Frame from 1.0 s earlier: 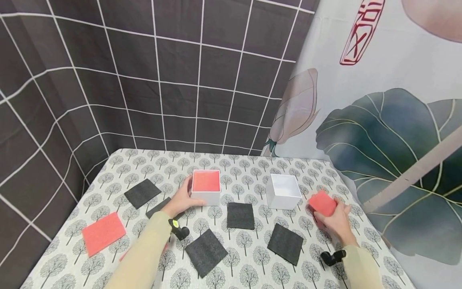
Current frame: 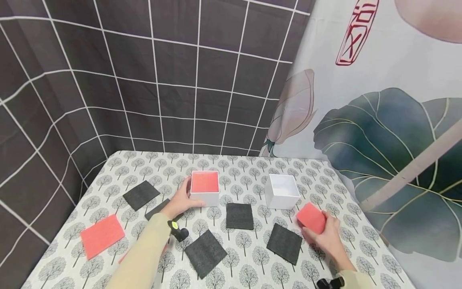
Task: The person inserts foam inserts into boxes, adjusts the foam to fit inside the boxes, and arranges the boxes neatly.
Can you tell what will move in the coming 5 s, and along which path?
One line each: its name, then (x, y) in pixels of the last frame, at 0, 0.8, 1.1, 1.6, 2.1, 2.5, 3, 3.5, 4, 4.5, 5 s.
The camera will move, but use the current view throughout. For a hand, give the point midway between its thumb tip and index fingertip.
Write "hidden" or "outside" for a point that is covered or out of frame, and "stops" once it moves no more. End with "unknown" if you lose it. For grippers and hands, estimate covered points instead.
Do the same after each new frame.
red foam square: (311, 218) (297, 222) (291, 221) (283, 219) (268, 212) (257, 206) (246, 200) (234, 193) (224, 184) (215, 179) (208, 178)
right hand: (319, 221) (303, 224) (297, 224) (288, 222) (273, 215) (262, 209) (251, 201) (239, 194) (228, 185) (219, 179) (212, 179)

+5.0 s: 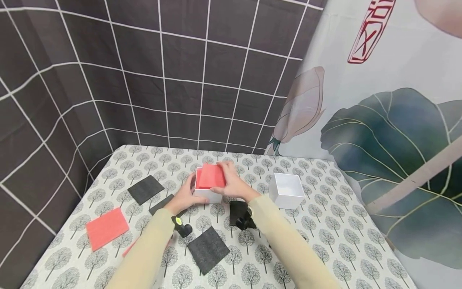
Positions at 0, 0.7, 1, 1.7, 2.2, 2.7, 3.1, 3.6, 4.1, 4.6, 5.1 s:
right hand: (216, 176) (211, 177) (214, 173) (221, 176) (220, 178) (219, 179) (219, 180) (206, 178) (204, 180) (211, 172) (222, 175)

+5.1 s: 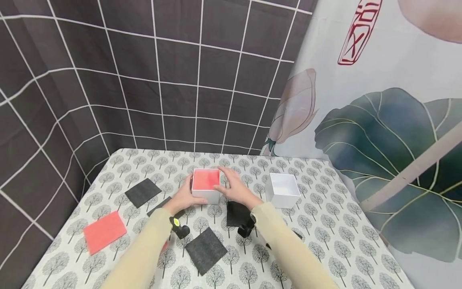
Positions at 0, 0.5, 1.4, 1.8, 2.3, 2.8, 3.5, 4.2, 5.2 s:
black foam square: (291, 237) (291, 237) (291, 237) (291, 237) (291, 240) (291, 241) (295, 241) (306, 211) (296, 184)
left hand: (204, 186) (201, 171) (254, 172) (266, 188) (273, 193) stops
right hand: (218, 176) (234, 179) (294, 204) (295, 227) (292, 244) (292, 246) (293, 246) (306, 215) (296, 187)

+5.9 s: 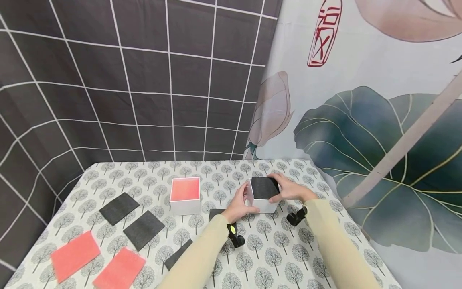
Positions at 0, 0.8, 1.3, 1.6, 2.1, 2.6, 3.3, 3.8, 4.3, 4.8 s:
right hand: (271, 188) (269, 187) (268, 187) (268, 187) (272, 181) (273, 186) (266, 186) (258, 191) (267, 179) (281, 173)

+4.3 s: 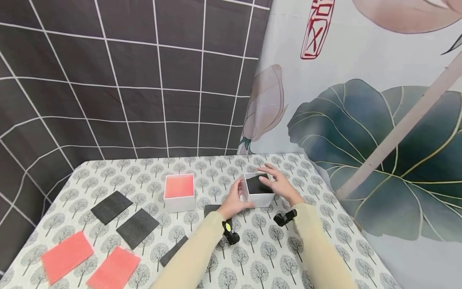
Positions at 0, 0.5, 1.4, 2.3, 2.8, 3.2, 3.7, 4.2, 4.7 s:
black foam square: (211, 210) (211, 210) (211, 210) (222, 216) (221, 216) (222, 215) (230, 193) (247, 185) (254, 186)
left hand: (251, 190) (249, 183) (237, 185) (226, 219) (221, 216) (223, 214) (232, 194) (250, 184) (257, 185)
right hand: (262, 174) (275, 168) (277, 178) (269, 185) (265, 187) (263, 189) stops

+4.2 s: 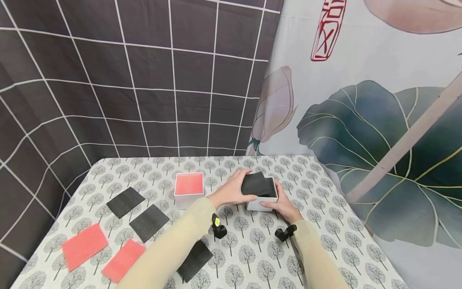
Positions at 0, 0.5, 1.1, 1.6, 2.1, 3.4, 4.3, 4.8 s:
black foam square: (255, 185) (262, 186) (263, 186) (269, 186) (270, 186) (263, 188) stops
left hand: (258, 184) (265, 185) (267, 186) (276, 185) (275, 188) (258, 188) (256, 183) (247, 187)

